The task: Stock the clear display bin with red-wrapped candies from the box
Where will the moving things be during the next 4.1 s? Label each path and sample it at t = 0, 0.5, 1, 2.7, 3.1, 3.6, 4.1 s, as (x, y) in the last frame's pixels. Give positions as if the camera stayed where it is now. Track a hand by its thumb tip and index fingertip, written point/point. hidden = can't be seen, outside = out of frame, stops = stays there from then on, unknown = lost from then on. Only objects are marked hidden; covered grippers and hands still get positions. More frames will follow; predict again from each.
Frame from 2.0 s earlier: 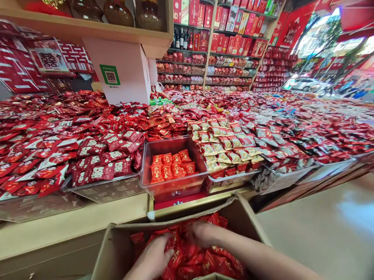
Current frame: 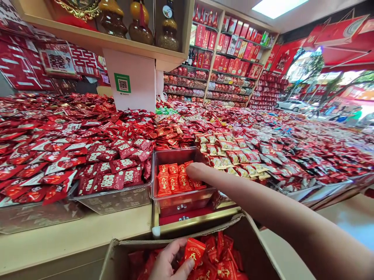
red-wrapped candy: (193, 254) (189, 234) (184, 213) hidden hidden hidden hidden
right hand: (191, 174)/(189, 174) (192, 173)/(190, 173) (182, 198)/(181, 201) (191, 177)/(190, 177) (188, 180)/(186, 183) (209, 278)/outside outside

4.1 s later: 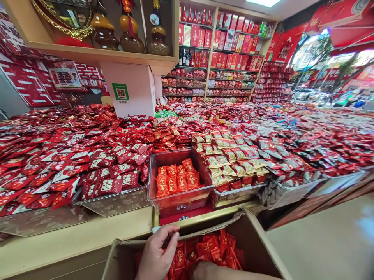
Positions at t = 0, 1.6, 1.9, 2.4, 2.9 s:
red-wrapped candy: hidden (201, 274) (198, 271) (193, 267) hidden
left hand: (180, 235)/(181, 230) (172, 223)/(169, 212) (175, 227)/(175, 216) (178, 276)/(181, 275) outside
right hand: outside outside/(210, 279) (191, 254)/(185, 251) (204, 271)/(205, 266) (219, 266)/(220, 259)

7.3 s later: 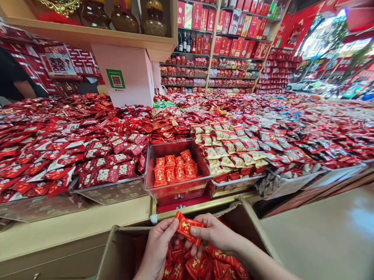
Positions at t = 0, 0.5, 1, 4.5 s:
red-wrapped candy: (189, 228) (190, 227) (183, 220) hidden
left hand: (180, 220)/(185, 221) (182, 222)/(185, 223) (185, 227)/(176, 206) (179, 247)/(181, 238)
right hand: (191, 231)/(185, 239) (196, 227)/(193, 232) (193, 223)/(189, 222) (194, 266)/(189, 250)

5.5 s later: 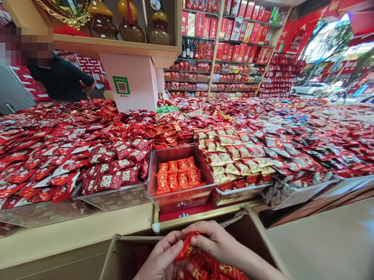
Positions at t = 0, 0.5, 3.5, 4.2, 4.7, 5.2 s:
red-wrapped candy: hidden hidden (189, 254) (182, 260) hidden hidden
red-wrapped candy: hidden hidden hidden hidden (184, 263) (177, 182)
left hand: (184, 239)/(189, 237) (189, 249)/(189, 230) (184, 249)/(181, 236) (176, 239)/(185, 243) unknown
right hand: (192, 240)/(183, 233) (190, 239)/(187, 233) (192, 253)/(196, 255) (192, 252)/(185, 256) (199, 264)/(187, 235) (198, 266)/(191, 259)

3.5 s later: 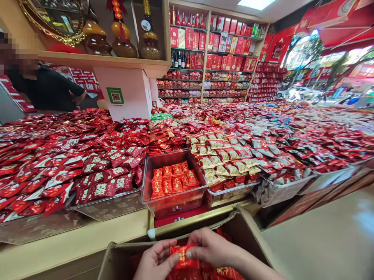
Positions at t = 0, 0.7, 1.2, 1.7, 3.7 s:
red-wrapped candy: (183, 256) (177, 261) hidden hidden hidden
red-wrapped candy: hidden hidden (178, 263) (170, 185) (180, 182)
left hand: (178, 250)/(176, 239) (171, 242)/(181, 246) unknown
right hand: (186, 255)/(191, 257) (186, 253)/(180, 258) (191, 262)/(181, 237) (192, 266)/(186, 261) (200, 275)/(197, 274)

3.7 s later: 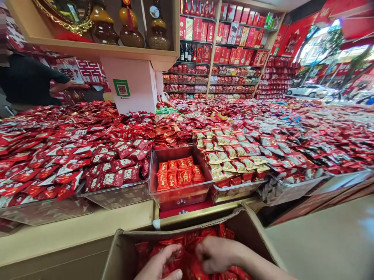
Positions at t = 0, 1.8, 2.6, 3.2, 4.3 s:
red-wrapped candy: hidden hidden (188, 254) (182, 255) (176, 168)
right hand: (203, 265)/(200, 264) (208, 278)/(203, 279) (189, 239)/(192, 238) (192, 259)/(189, 258) (178, 174)/(180, 164)

